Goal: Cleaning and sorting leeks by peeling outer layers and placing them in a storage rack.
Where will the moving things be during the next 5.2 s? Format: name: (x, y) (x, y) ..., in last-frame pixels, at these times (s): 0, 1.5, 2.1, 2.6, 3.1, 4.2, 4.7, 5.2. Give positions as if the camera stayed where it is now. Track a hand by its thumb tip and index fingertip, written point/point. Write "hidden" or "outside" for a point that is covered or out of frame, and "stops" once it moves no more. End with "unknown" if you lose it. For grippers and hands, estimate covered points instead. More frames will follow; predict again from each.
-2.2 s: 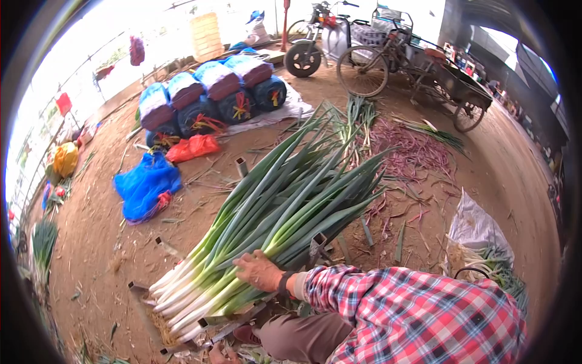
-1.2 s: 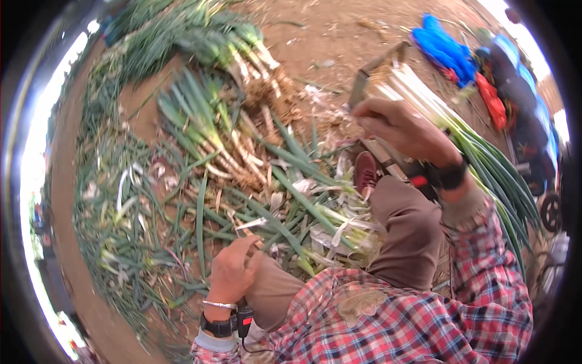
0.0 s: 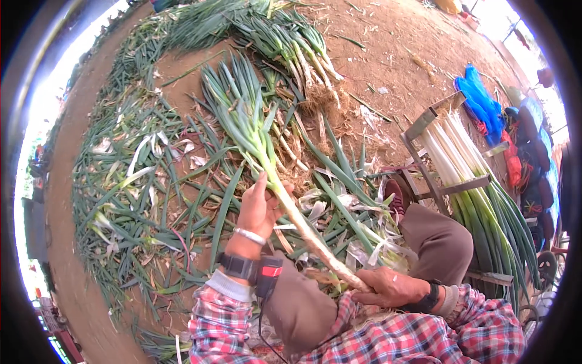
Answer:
long leek with white stalk and green leaves: (270, 173) (230, 251) (195, 315) (190, 315) (212, 321) (198, 330) (211, 334) (205, 330)
left hand: (262, 178)/(276, 182) (291, 352)/(286, 338) (127, 316)/(124, 271) (143, 354)/(144, 321) outside/(188, 299) (162, 363)/(150, 336) outside/(156, 349) outside/(150, 345)
right hand: (355, 295)/(358, 285) (332, 303)/(340, 290) (312, 349)/(302, 333) (300, 360)/(289, 342) outside/(228, 354) (258, 363)/(253, 349) (263, 356)/(266, 346) (257, 348)/(260, 347)

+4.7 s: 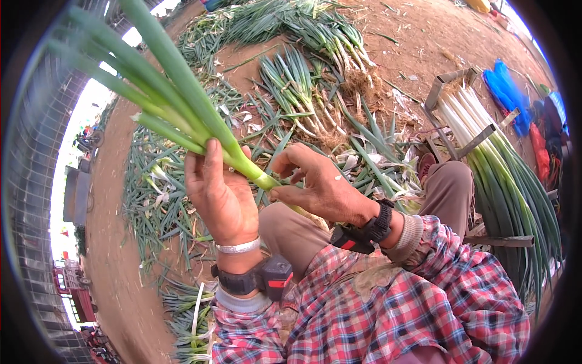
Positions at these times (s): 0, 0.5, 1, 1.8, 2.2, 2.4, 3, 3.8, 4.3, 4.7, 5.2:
long leek with white stalk and green leaves: (244, 165) (240, 164) (236, 169) (228, 172) (175, 171) (153, 184) (143, 181) (145, 200) (155, 221) (122, 226) (145, 235)
left hand: (211, 142)/(209, 130) (210, 144)/(205, 134) (206, 149)/(201, 142) (206, 139)/(217, 124) (151, 142)/(160, 128) (115, 161)/(124, 147) (100, 173)/(114, 153) (112, 174)/(108, 164) (103, 213)/(112, 189) (86, 216)/(96, 204) (101, 230)/(111, 233)
right hand: (276, 191)/(280, 178) (273, 190)/(275, 181) (262, 194)/(266, 183) (263, 189)/(268, 177) (333, 211)/(338, 204) (388, 212)/(384, 210) (258, 205)/(256, 193) (266, 226)/(274, 215) (330, 220)/(323, 203) (397, 211)/(391, 201) (304, 201)/(302, 185)

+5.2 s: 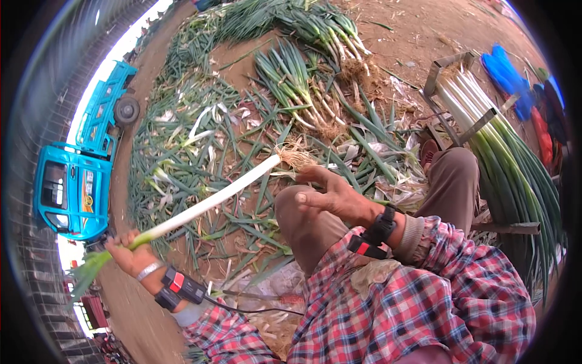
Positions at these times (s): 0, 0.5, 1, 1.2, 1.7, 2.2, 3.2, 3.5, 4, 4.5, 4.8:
long leek with white stalk and green leaves: (148, 237) (154, 249) (139, 188) (129, 207) (168, 223) (169, 250) (178, 244) (152, 202) (158, 213) (212, 118) (420, 16)
left hand: (105, 236)/(115, 238) (110, 251)/(119, 250) (98, 213)/(103, 196) (87, 227)/(92, 207) (114, 225)/(123, 219) (134, 251)/(136, 245) (152, 256)/(145, 249) (120, 217)/(125, 207) (104, 208)/(115, 190) (155, 102)/(182, 78) (431, 14)/outside
right hand: (299, 194)/(298, 177) (375, 153)/(375, 146) (265, 181)/(248, 146) (262, 177)/(254, 150) (261, 209)/(264, 203) (193, 259)/(171, 235) (272, 224)/(254, 208) (283, 224)/(271, 213) (268, 223)/(277, 236) (302, 183)/(297, 148) unknown

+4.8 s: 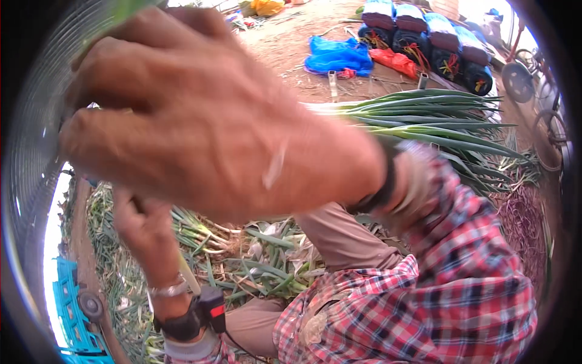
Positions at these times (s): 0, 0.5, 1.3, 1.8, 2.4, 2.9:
long leek with white stalk and green leaves: (145, 205) (365, 89) (380, 121) (366, 122) hidden hidden
left hand: (151, 189)/(139, 177) (239, 152)/(225, 136) (248, 236)/(241, 229) (248, 251)/(242, 242) (208, 303)/(212, 297) (201, 313)/(210, 308)
right hand: (124, 186)/(113, 157) (378, 90)/(369, 87) (399, 121)/(392, 118) (387, 116)/(387, 113) (221, 233)/(223, 232) (223, 261)/(215, 257)

